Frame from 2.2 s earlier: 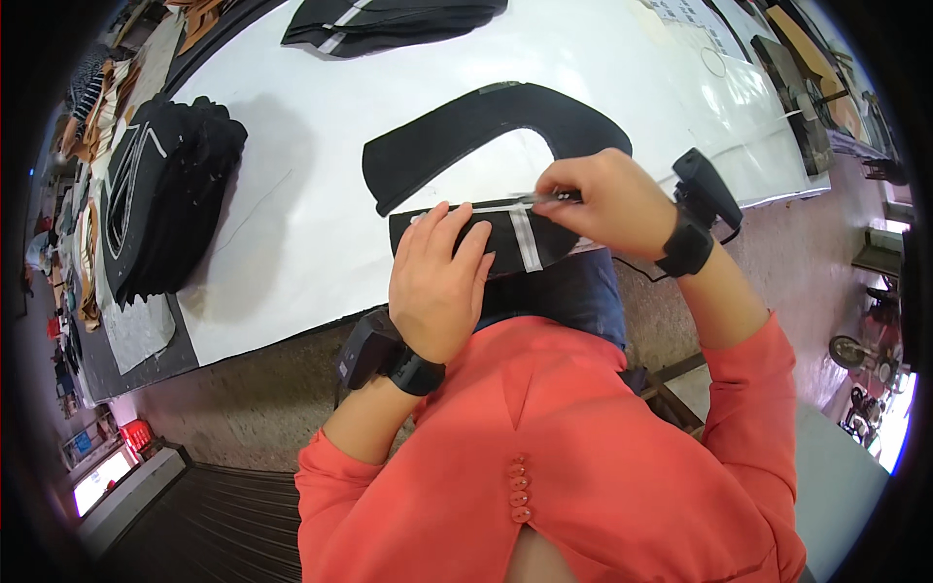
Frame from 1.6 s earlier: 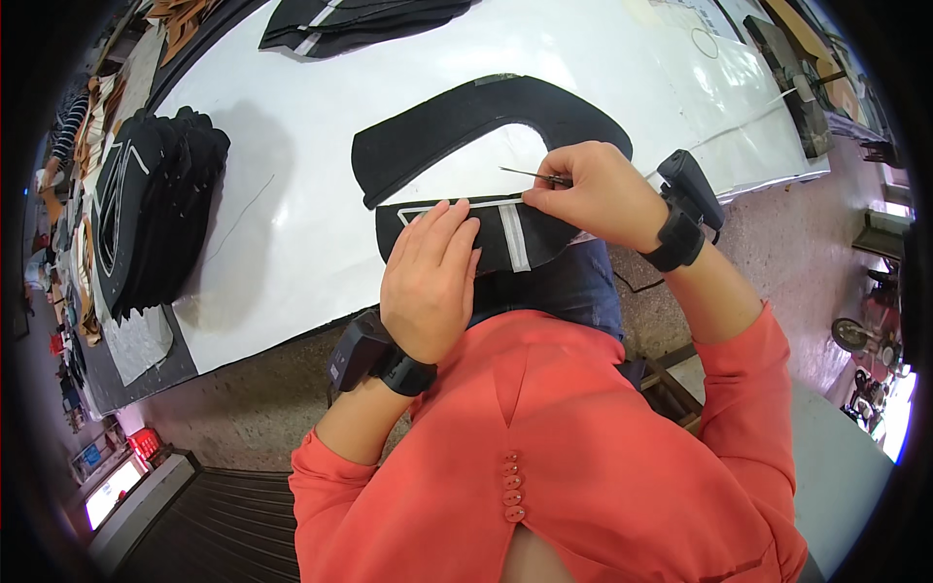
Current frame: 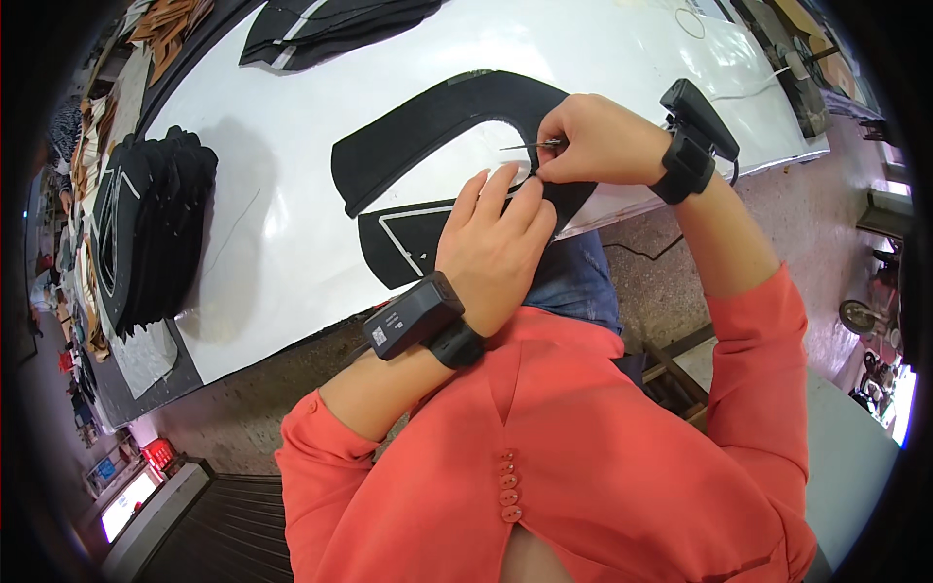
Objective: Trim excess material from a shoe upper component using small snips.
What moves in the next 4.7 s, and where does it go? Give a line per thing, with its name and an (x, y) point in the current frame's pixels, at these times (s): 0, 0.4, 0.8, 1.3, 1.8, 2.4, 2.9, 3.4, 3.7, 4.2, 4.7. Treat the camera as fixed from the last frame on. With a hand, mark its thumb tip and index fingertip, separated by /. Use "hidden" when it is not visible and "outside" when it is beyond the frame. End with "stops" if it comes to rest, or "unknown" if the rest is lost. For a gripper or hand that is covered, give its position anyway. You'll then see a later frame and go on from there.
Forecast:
small metal thread snips: (541, 144) (536, 146) (527, 171) (516, 194) (529, 179) (530, 156) (525, 143) (501, 190) (507, 180) (514, 158) (513, 155)
black U-shaped shoe upper: (566, 189) (568, 197) (560, 231) (542, 260) (546, 250) (553, 237) (551, 231) (482, 251) (484, 254) (475, 255) (468, 255)
thin white tape strip: (532, 178) (529, 182) (520, 206) (507, 214) (516, 210) (526, 192) (526, 184) (492, 216) (501, 212) (512, 197) (511, 194)
left hand: (528, 226)/(543, 207) (516, 233)/(532, 214) (491, 252)/(511, 232) (481, 259)/(497, 242) (490, 255)/(506, 237) (505, 242)/(521, 229) (504, 279)/(518, 251) (481, 273)/(493, 250) (480, 261)/(496, 245) (492, 250)/(508, 233) (494, 254)/(511, 232)
right hand: (550, 168)/(561, 158) (543, 172)/(555, 162) (535, 195)/(544, 183) (521, 208)/(533, 200) (531, 201)/(544, 190) (539, 183)/(549, 170) (541, 172)/(544, 160) (508, 209)/(521, 203) (517, 203)/(528, 195) (524, 187)/(536, 172) (520, 182)/(532, 169)

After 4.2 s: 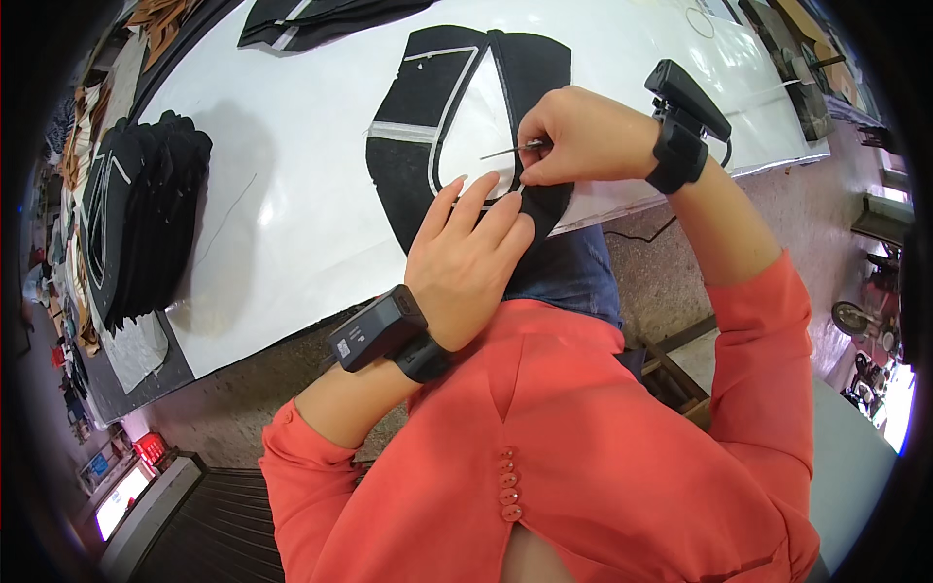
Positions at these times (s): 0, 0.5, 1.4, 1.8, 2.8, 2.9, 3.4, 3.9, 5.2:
small metal thread snips: (523, 147) (522, 144) (528, 138) (518, 162) (528, 141) (542, 130) (544, 119) (555, 136) (561, 96)
black U-shaped shoe upper: (481, 245) (474, 244) (426, 254) (400, 252) (394, 251) (395, 249) (396, 246) (386, 262) (384, 257)
thin white tape strip: (520, 187) (519, 184) (523, 178) (515, 197) (521, 182) (531, 173) (528, 166) (533, 176) (552, 129)
left hand: (499, 240)/(517, 223) (502, 245)/(520, 222) (509, 241)/(523, 219) (501, 256)/(513, 233) (502, 243)/(515, 228) (501, 244)/(514, 230) (504, 244)/(519, 227) (507, 244)/(524, 229) (525, 183)/(547, 170)
right hand: (532, 177)/(545, 162) (529, 172)/(540, 159) (534, 161)/(547, 147) (525, 184)/(539, 175) (538, 168)/(550, 158) (545, 161)/(555, 149) (540, 150)/(554, 143) (551, 167)/(563, 154) (564, 122)/(571, 117)

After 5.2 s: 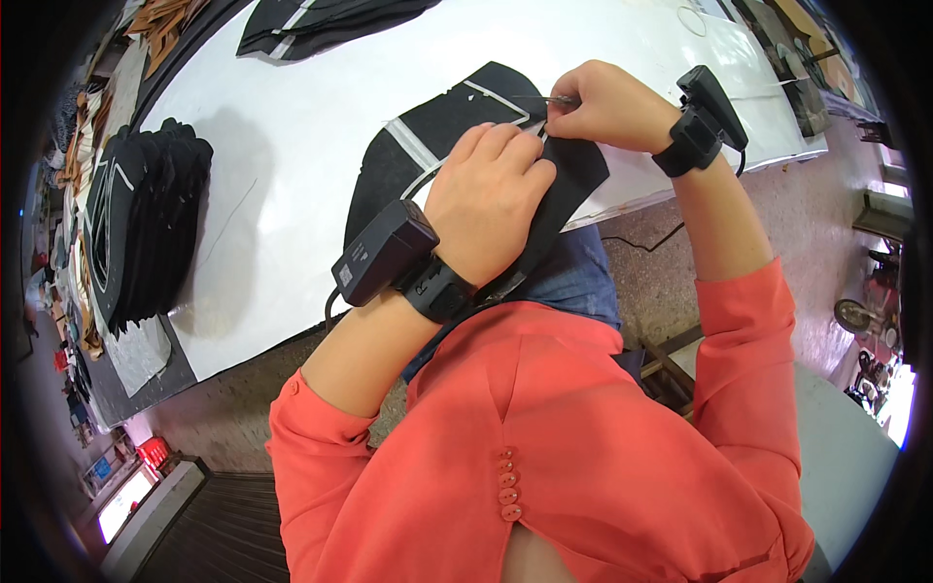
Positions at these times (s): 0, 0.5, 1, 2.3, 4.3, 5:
small metal thread snips: (554, 99) (594, 180) (618, 185) (572, 195) (531, 179) (531, 194)
black U-shaped shoe upper: (382, 259) (395, 271) (387, 258) (413, 284) (120, 296) (120, 296)
black U-shaped shoe upper: (354, 13) (354, 13) (354, 13) (354, 13) outside outside
thin white tape strip: (544, 131) (580, 158) (620, 148) (720, 91) stops
left hand: (519, 185)/(540, 172) (519, 172)/(543, 157) (511, 172)/(549, 145) (391, 222)/(390, 185) outside/(302, 0) outside
right hand: (558, 125)/(565, 119) (609, 176)/(591, 158) (599, 192)/(607, 170) (553, 207)/(572, 190) (510, 188)/(518, 179) (514, 201)/(515, 187)

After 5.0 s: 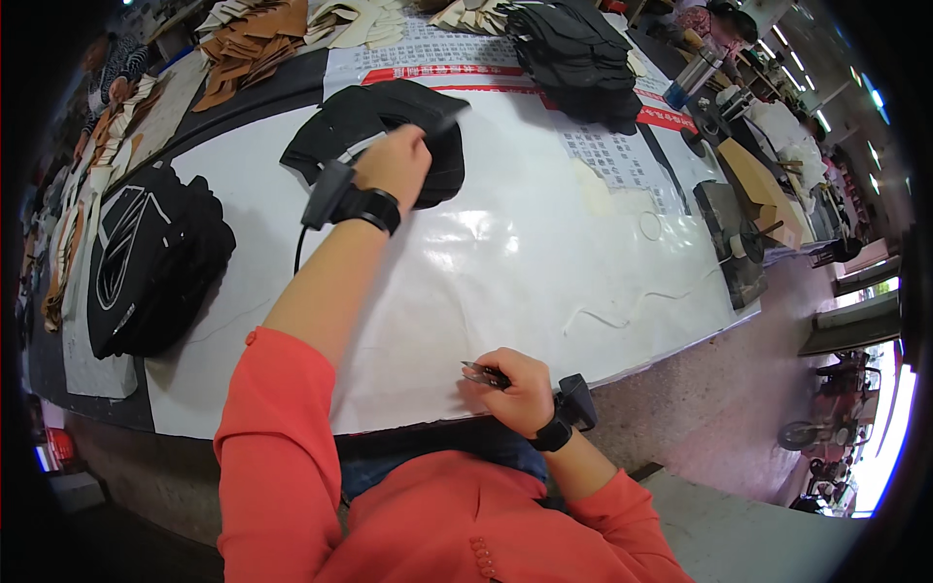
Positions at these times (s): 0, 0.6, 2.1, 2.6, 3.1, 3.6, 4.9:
small metal thread snips: (487, 375) (559, 336) (417, 315) (405, 335) (407, 307) (402, 299) (485, 349)
black U-shaped shoe upper: (397, 105) (402, 192) (518, 388) (511, 390) (517, 388) (519, 387) (521, 373)
thin white tape strip: (646, 299) (646, 299) (391, 358) (386, 376) (389, 363) (389, 351) (432, 345)
left hand: (419, 138)/(419, 133) (403, 352)/(412, 341) (405, 410)/(396, 376) (404, 409)/(390, 381) (407, 409)/(401, 378) (408, 384)/(400, 377) (407, 375)/(406, 359)
right hand: (473, 378)/(476, 367) (527, 331)/(530, 327) (415, 325)/(416, 313) (412, 345)/(416, 331) (409, 322)/(412, 307) (410, 312)/(410, 297) (492, 342)/(461, 328)

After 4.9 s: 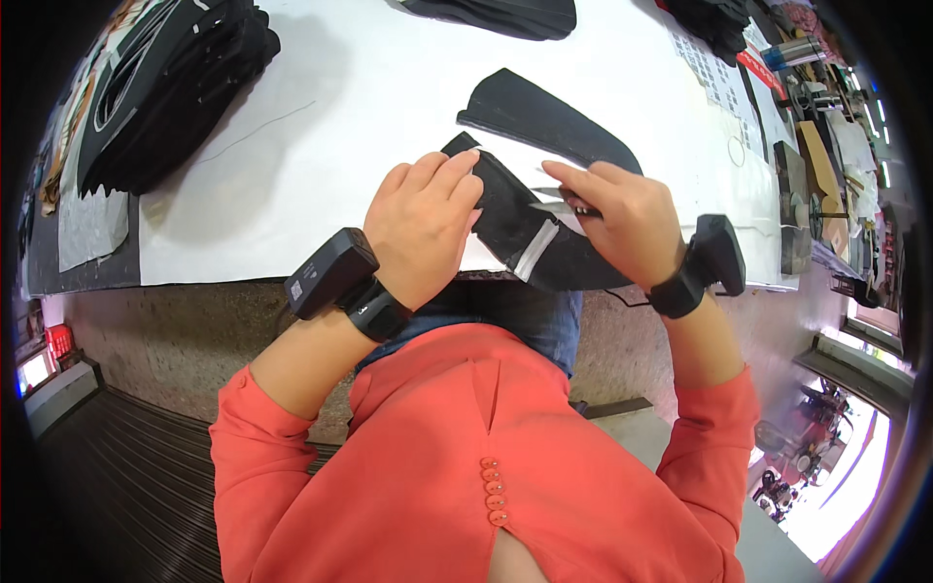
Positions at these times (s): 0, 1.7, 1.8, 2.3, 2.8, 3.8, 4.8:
small metal thread snips: (570, 203) (531, 231) (532, 228) (566, 211) (563, 196) (568, 195) (579, 175)
black U-shaped shoe upper: (605, 240) (609, 172) (608, 171) (610, 173) (607, 166) (602, 165) (591, 219)
thin white tape strip: (532, 168) (494, 204) (497, 206) (539, 214) (537, 212) (550, 208) (567, 202)
left hand: (466, 215)/(472, 193) (445, 240)/(461, 202) (467, 245)/(486, 210) (478, 248)/(508, 225) (475, 247)/(505, 229) (516, 257)/(541, 240) (546, 245)/(565, 230)
right hand: (578, 198)/(550, 170) (533, 235)/(516, 212) (529, 233)/(515, 207) (555, 219)/(564, 216) (551, 208)/(563, 208) (564, 209)/(570, 205) (580, 196)/(586, 190)

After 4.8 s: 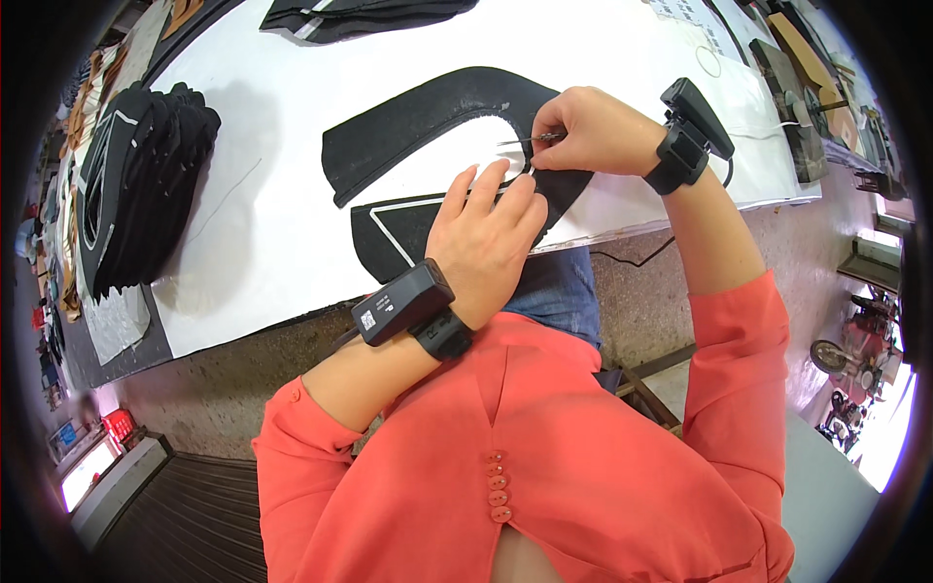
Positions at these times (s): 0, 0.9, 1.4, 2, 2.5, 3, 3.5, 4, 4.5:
small metal thread snips: (538, 138) (528, 158) (525, 180) (526, 176) (534, 155) (526, 147) (508, 183) stops
black U-shaped shoe upper: (561, 181) (560, 214) (545, 241) (550, 239) (555, 231) (557, 229) (488, 250) stops
thin white tape strip: (531, 171) (520, 188) (512, 207) (512, 202) (524, 189) (524, 176) (499, 203) (493, 211) (502, 207)
left hand: (519, 222)/(534, 201) (500, 237)/(516, 218) (474, 256)/(488, 244) (488, 249)/(504, 232) (503, 236)/(517, 220) (509, 228)/(521, 218) (446, 284)/(452, 244) (468, 263)/(480, 243) (470, 255)/(491, 239)
right hand: (544, 160)/(552, 151) (531, 177)/(538, 165) (527, 198)/(533, 188) (530, 189)/(535, 177) (537, 178)/(544, 168) (534, 165)/(544, 153) (514, 195)/(524, 180) (510, 206)/(520, 198) (521, 204)/(532, 195)

